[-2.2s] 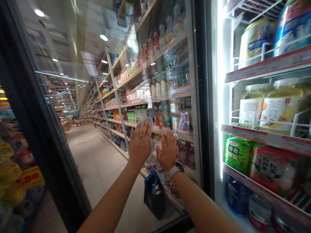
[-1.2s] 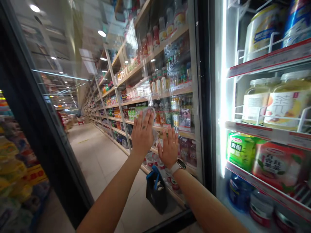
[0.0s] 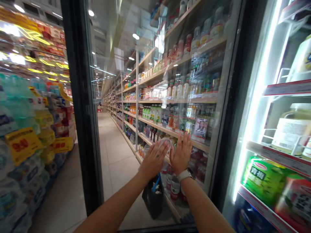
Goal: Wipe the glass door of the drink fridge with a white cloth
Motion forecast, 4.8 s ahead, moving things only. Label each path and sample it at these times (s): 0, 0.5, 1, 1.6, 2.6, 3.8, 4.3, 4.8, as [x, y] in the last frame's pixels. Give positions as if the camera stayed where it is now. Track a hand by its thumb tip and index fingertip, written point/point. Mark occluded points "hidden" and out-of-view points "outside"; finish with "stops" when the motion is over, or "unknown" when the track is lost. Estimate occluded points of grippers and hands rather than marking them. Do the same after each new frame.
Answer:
white cloth: [162, 146] [166, 122] [161, 155] [166, 129] [166, 137] [156, 157] [169, 130] [163, 153]
left hand: [161, 157]/[168, 147] [166, 135]/[172, 122] [159, 164]/[167, 154] [167, 139]/[172, 126] [165, 147]/[172, 136] [156, 165]/[165, 157] [169, 140]/[176, 128] [162, 162]/[169, 152]

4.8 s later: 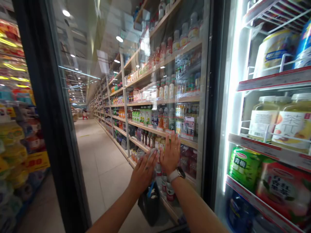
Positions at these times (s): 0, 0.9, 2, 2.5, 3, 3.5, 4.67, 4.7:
white cloth: [152, 157] [152, 154] [149, 158] [151, 132] [148, 153] [131, 127] [132, 131] [132, 131]
left hand: [152, 166]/[158, 155] [151, 163]/[159, 152] [149, 165]/[157, 154] [152, 142]/[157, 130] [146, 161]/[155, 150] [134, 140]/[136, 126] [136, 144]/[138, 130] [135, 144]/[138, 131]
right hand: [162, 147]/[167, 134] [162, 147]/[167, 134] [162, 147]/[167, 134] [161, 147]/[167, 134] [161, 147]/[167, 133] [148, 146]/[148, 131] [145, 144]/[148, 130] [145, 144]/[148, 130]

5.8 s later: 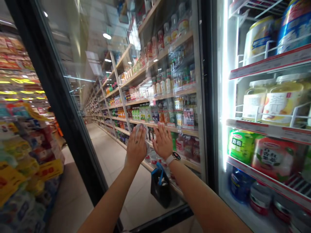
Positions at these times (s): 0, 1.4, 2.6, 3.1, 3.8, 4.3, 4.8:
white cloth: [141, 131] [150, 132] [149, 146] [149, 133] [143, 123] [149, 143] [148, 120]
left hand: [143, 142]/[145, 130] [153, 143]/[154, 131] [148, 154]/[154, 143] [151, 142]/[154, 131] [145, 135]/[147, 121] [149, 152]/[154, 141] [150, 130]/[152, 117]

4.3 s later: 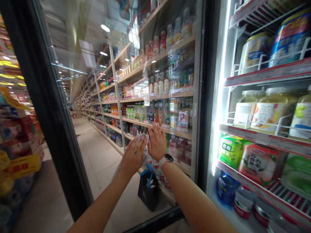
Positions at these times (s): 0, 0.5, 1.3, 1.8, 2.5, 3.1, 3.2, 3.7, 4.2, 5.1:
white cloth: [141, 142] [143, 117] [141, 134] [140, 131] [142, 141] [148, 130] [145, 131] [158, 140] [162, 131] [163, 145]
left hand: [140, 151]/[146, 140] [143, 128]/[147, 115] [140, 142]/[147, 131] [140, 141]/[145, 129] [146, 154]/[146, 139] [153, 144]/[151, 128] [149, 143]/[147, 128] [150, 143]/[147, 129] unknown
right hand: [149, 141]/[148, 127] [150, 141]/[148, 128] [149, 140]/[148, 127] [149, 141]/[148, 127] [150, 141]/[147, 128] [149, 143]/[147, 128] [148, 139]/[144, 125] [161, 144]/[159, 132] [156, 137]/[163, 123] [161, 149]/[162, 137]

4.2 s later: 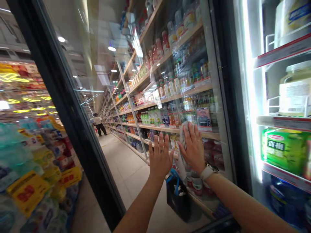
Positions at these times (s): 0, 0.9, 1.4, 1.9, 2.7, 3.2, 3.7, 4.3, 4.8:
white cloth: [184, 135] [188, 150] [193, 140] [191, 129] [194, 149] [182, 140] [184, 125] [193, 154] [185, 140]
right hand: [179, 142]/[184, 127] [186, 155]/[185, 142] [191, 148]/[191, 135] [189, 136]/[190, 121] [192, 155]/[192, 143] [183, 148]/[178, 136] [184, 133]/[182, 119] [192, 159]/[191, 147] [185, 146]/[182, 133]

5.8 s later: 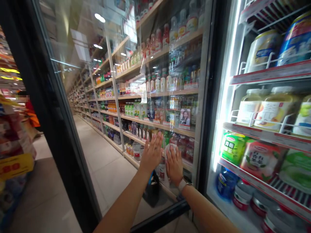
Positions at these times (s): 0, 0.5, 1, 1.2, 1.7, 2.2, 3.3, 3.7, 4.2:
white cloth: [169, 153] [170, 130] [173, 149] [171, 133] [173, 156] [180, 139] [183, 157] [180, 132] [171, 156]
right hand: [168, 160]/[166, 150] [169, 137]/[171, 125] [172, 155]/[173, 144] [170, 141]/[172, 129] [170, 162]/[171, 152] [178, 143]/[182, 132] [178, 161]/[183, 151] [176, 138]/[181, 127] [168, 163]/[167, 153]

